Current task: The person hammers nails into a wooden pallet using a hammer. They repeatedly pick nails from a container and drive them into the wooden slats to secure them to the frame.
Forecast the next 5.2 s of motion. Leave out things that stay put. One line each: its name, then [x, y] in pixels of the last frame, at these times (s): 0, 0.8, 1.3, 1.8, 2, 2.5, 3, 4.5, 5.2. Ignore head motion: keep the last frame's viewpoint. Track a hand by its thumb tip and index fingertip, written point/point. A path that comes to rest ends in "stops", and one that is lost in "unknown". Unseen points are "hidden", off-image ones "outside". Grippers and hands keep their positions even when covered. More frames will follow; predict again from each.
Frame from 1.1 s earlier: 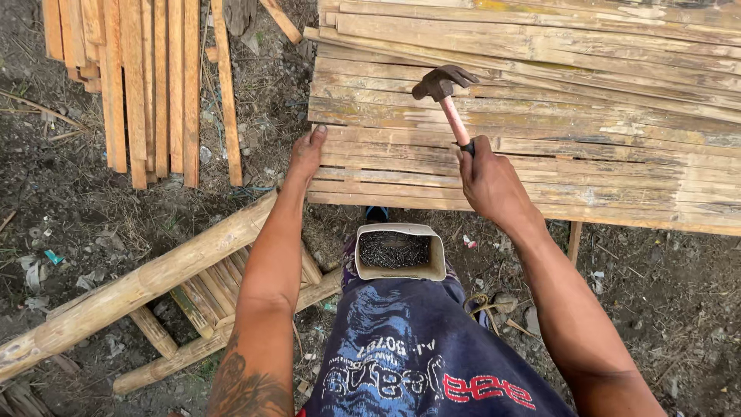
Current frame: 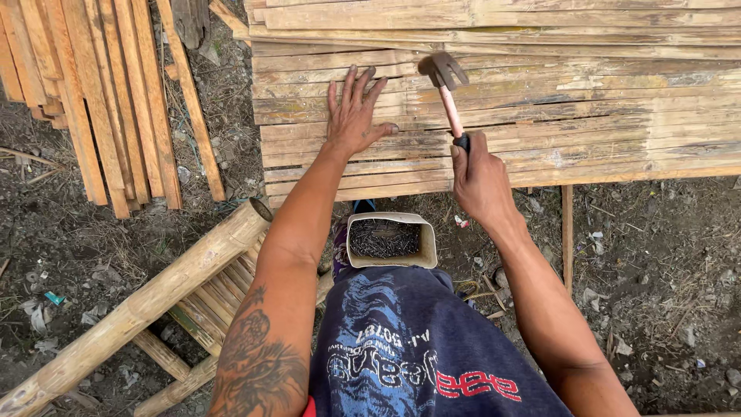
claw hammer with pink handle: [449, 102] [442, 124] [465, 91] [456, 132] [459, 132] [452, 133] [418, 127] [395, 121] [422, 123]
small metal nail: hidden hidden hidden hidden hidden hidden [364, 137] hidden [360, 118]
left hand: [396, 132]/[382, 76] [391, 120]/[373, 73] [395, 158]/[392, 137] [410, 241]/[406, 241] [407, 237]/[402, 240] [387, 229]/[386, 232] [367, 138]/[369, 127] [342, 94]/[333, 103] [366, 122]/[362, 111]
right hand: [458, 153]/[467, 151] [443, 154]/[454, 155] [469, 132]/[479, 133] [463, 166]/[471, 162] [463, 168]/[472, 165] [454, 169]/[462, 167] [427, 166]/[435, 168] [406, 155]/[420, 154] [427, 158]/[436, 162]

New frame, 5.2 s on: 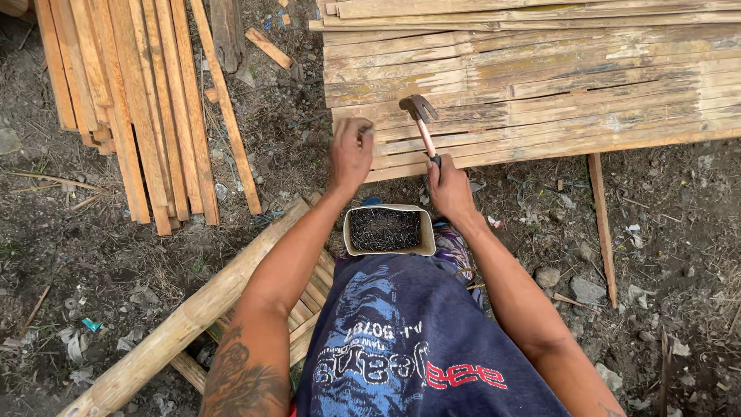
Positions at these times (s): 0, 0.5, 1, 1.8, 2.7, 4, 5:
claw hammer with pink handle: [425, 131] [498, 149] [585, 160] [681, 139] [673, 122] [422, 125] outside
small metal nail: [367, 130] [449, 139] [535, 148] [655, 91] hidden hidden hidden
left hand: [372, 134]/[368, 124] [413, 225]/[407, 227] [535, 155]/[542, 145] [650, 96]/[656, 88] [572, 120]/[582, 95] [339, 111]/[308, 101] [559, 107]/[560, 79]
right hand: [431, 163]/[440, 167] [498, 181]/[502, 190] [578, 189]/[576, 198] [666, 171]/[657, 171] [655, 149]/[655, 148] [427, 157]/[437, 150] [737, 161]/[734, 155]

